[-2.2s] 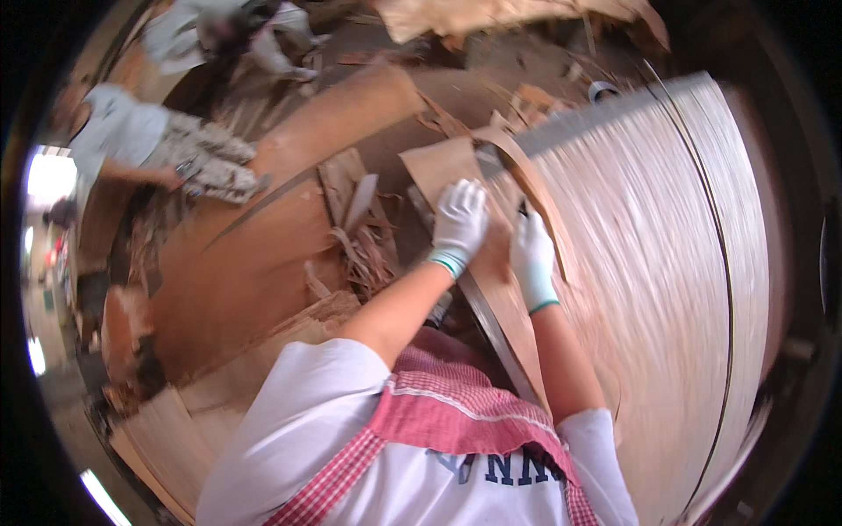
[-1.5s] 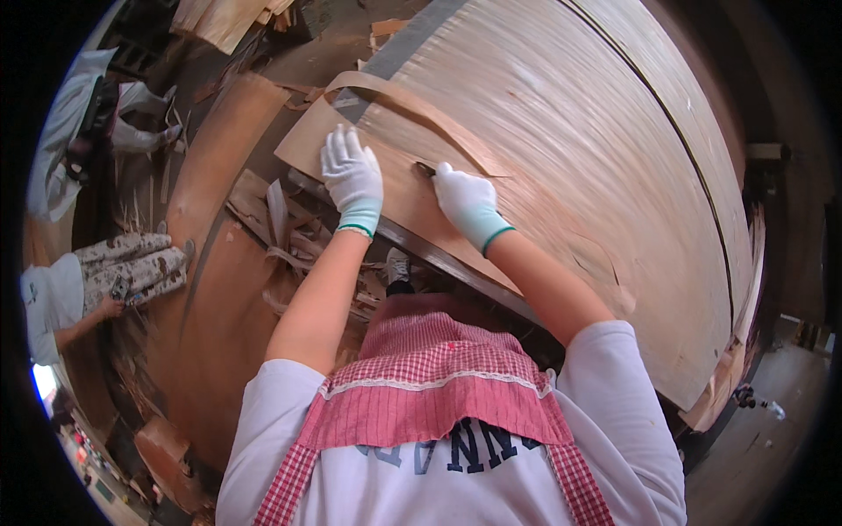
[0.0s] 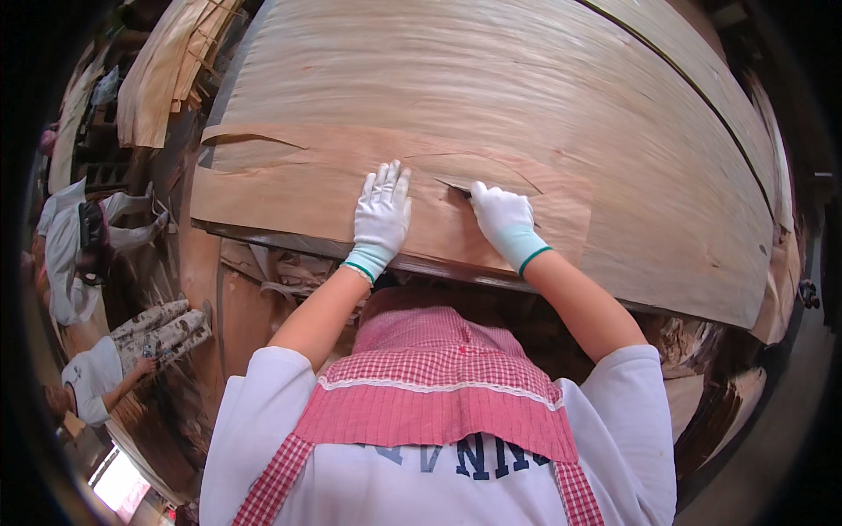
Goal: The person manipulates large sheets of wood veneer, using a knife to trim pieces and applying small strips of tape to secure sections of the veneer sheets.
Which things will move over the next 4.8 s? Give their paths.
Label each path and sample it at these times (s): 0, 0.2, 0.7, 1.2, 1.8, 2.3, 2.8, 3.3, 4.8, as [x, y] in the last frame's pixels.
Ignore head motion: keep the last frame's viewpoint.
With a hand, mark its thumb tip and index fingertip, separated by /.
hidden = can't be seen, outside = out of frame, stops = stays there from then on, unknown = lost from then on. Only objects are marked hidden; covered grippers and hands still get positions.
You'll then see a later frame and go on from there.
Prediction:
black utility knife: [462, 192] [495, 208] [531, 179] [565, 152] [591, 16] hidden [501, 169] [473, 209] [221, 205]
long reddish veneer patch: [375, 214] [375, 214] [375, 214] [375, 214] [375, 214] [375, 214] [375, 214] [317, 196] [283, 192]
long curling veneer offcut: [362, 142] [362, 142] [362, 142] [362, 142] [338, 106] [369, 45] stops
triangular veneer scrap: [559, 210] [559, 210] hidden hidden [548, 59] hidden hidden hidden hidden
right hand: [481, 203]/[486, 198] [510, 219]/[515, 217] [583, 228]/[591, 210] [566, 177]/[559, 143] [587, 20]/[589, 18] unknown

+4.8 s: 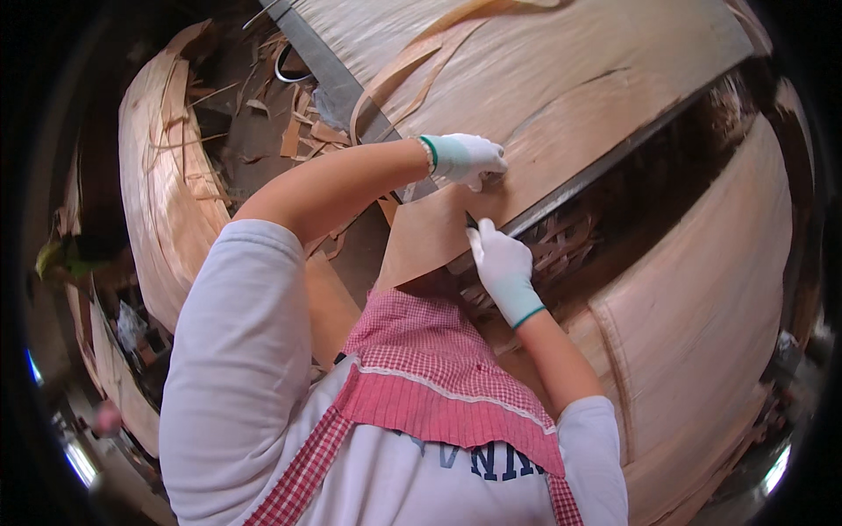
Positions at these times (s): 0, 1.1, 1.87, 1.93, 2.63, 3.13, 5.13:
black utility knife: [472, 224] [479, 311] [437, 105] [439, 69] outside [473, 99] hidden
long reddish veneer patch: [553, 145] [549, 126] stops
short veneer piece with a knot: [424, 237] [419, 243] [409, 85] [414, 57] outside [561, 60] [561, 60]
left hand: [475, 188]/[489, 176] [487, 221]/[515, 229] [320, 4]/outside [271, 24]/[299, 9] [296, 230]/[302, 225] [317, 110]/[321, 106] [178, 172]/[183, 163]
right hand: [471, 232]/[485, 235] [460, 308]/[470, 316] [369, 133]/[395, 108] [386, 76]/[421, 48] outside [461, 51]/[454, 62] [206, 178]/[214, 174]

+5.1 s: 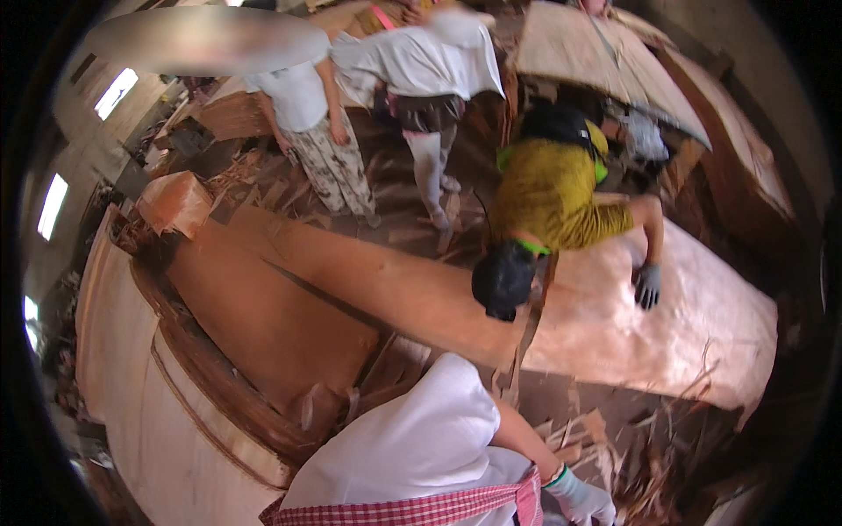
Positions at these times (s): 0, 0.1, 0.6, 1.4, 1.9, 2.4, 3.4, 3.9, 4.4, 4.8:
white tape strip: hidden hidden hidden [544, 514] outside outside outside outside outside outside
left hand: outside outside/[605, 521] [590, 515]/[593, 507] [582, 480]/[582, 476] outside/[575, 525] [587, 521]/[591, 518] outside outside outside outside
right hand: [582, 517]/[580, 515] [590, 507]/[589, 504] [590, 515]/[595, 509] outside outside outside outside outside outside outside

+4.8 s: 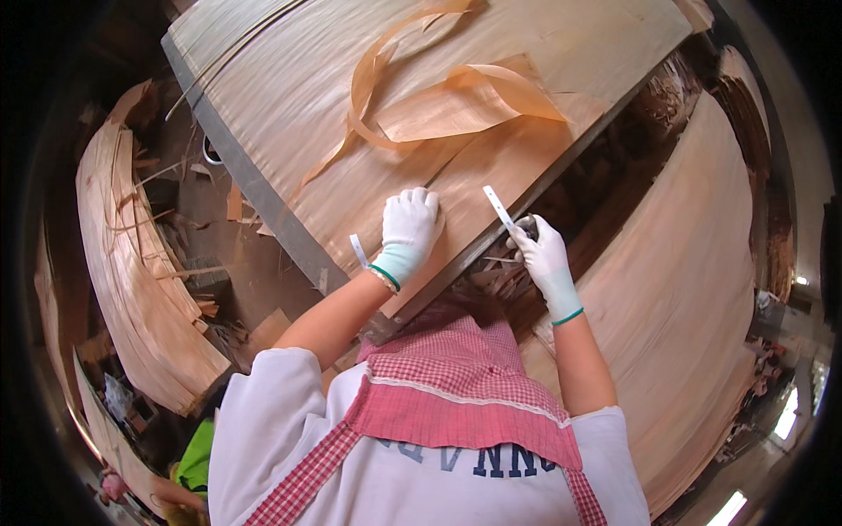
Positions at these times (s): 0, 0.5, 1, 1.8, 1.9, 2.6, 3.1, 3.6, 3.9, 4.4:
black utility knife: [528, 229] [489, 184] [540, 161] [581, 143] [574, 137] [558, 111] [573, 104] [593, 105] [604, 103] [609, 108]
long curling veneer offcut: [366, 79] [366, 79] [361, 75] [336, 51] stops
short veneer piece with a knot: [460, 105] [460, 105] [463, 100] [356, 25] stops
white tape strip: [504, 216] [460, 175] [523, 165] [567, 139] [559, 135] [547, 114] [572, 129] [594, 123] [607, 137] [602, 100]
left hand: [437, 216]/[432, 204] [427, 188]/[429, 161] [439, 153]/[441, 147] [519, 155]/[519, 149] [512, 145]/[512, 138] [517, 119]/[523, 101] [552, 93]/[547, 84] [580, 114]/[579, 93] [598, 108]/[594, 95] [560, 117]/[554, 103]
right hand: [515, 223]/[517, 231] [472, 184]/[473, 191] [528, 167]/[533, 175] [572, 142]/[570, 145] [564, 136]/[562, 140] [549, 114]/[552, 116] [562, 105]/[563, 112] [581, 102]/[581, 109] [597, 101]/[597, 106] [602, 111]/[605, 113]

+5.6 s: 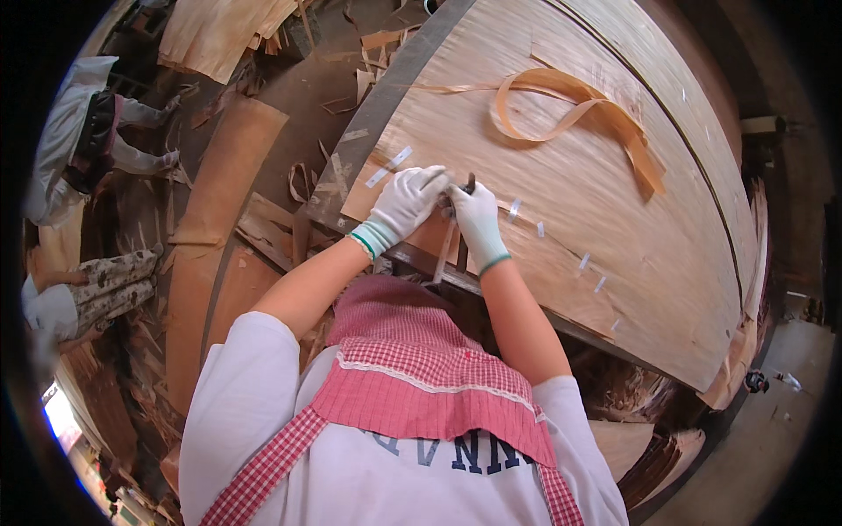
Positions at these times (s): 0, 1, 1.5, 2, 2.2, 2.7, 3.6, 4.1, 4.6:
black utility knife: [467, 210] [470, 225] [471, 233] [542, 235] [567, 213] [531, 240] [552, 358] [644, 370] [715, 408]
long reddish veneer patch: [507, 250] [487, 243] [494, 230] [526, 209] [543, 162] [546, 254] [606, 310] stops
long curling veneer offcut: [559, 87] [559, 87] [559, 87] [559, 87] [559, 87] [559, 87] [594, 107] [629, 311] [682, 331]
short veneer piece with a knot: [595, 103] [595, 103] [595, 103] [595, 103] [595, 103] [595, 103] [599, 103] [590, 248] [607, 303]
large pale veneer sheet: [605, 197] [605, 197] [605, 182] [577, 165] [620, 209] [615, 222] [620, 248] stops
left hand: [438, 203]/[447, 174] [359, 199]/[353, 195] [362, 165]/[356, 159] [395, 195]/[386, 192] [374, 203]/[369, 200] [155, 190]/[157, 190] [544, 102]/[544, 94] [607, 395]/[622, 379] [578, 296]/[566, 276]
right hand: [454, 188]/[458, 199] [495, 375]/[493, 365] [465, 233]/[469, 221] [526, 223]/[524, 214] [556, 210]/[553, 194] [527, 231]/[532, 219] [546, 353]/[553, 344] [640, 364]/[636, 352] [710, 401]/[716, 386]

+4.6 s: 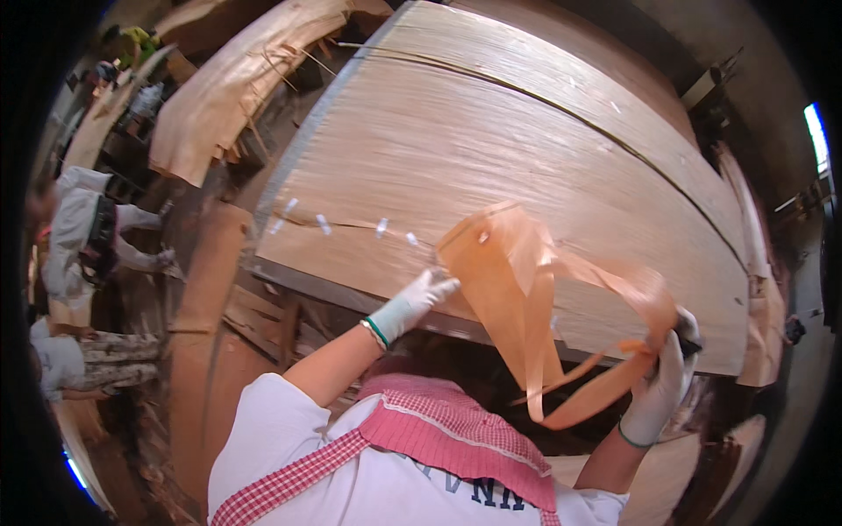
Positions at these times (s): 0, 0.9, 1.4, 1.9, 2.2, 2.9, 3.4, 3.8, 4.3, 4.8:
black utility knife: [684, 339] [669, 475] [713, 448] [740, 349] [702, 324] [702, 323] [690, 316] [712, 306] [727, 365] hidden
long curling veneer offcut: [612, 283] [680, 379] [639, 444] hidden hidden hidden hidden hidden hidden hidden
short veneer piece with a knot: [497, 283] [603, 264] [712, 221] [697, 301] [694, 315] [699, 319] [699, 319] [699, 320] [711, 348] [640, 355]
left hand: [457, 282]/[453, 273] [622, 238]/[622, 234] [708, 231]/[713, 226] [697, 316]/[701, 308] [687, 325]/[688, 316] [679, 314]/[679, 301] [677, 314]/[677, 299] [679, 315]/[681, 309] [677, 322]/[678, 318] [616, 373]/[614, 373]
right hand: [669, 333]/[669, 311] [690, 477]/[688, 477] [717, 442]/[722, 445] [739, 346]/[736, 349] [704, 323]/[702, 322] [704, 326]/[704, 322] [692, 320]/[693, 318] [711, 310]/[711, 307] [724, 366]/[727, 360] [726, 347]/[723, 349]

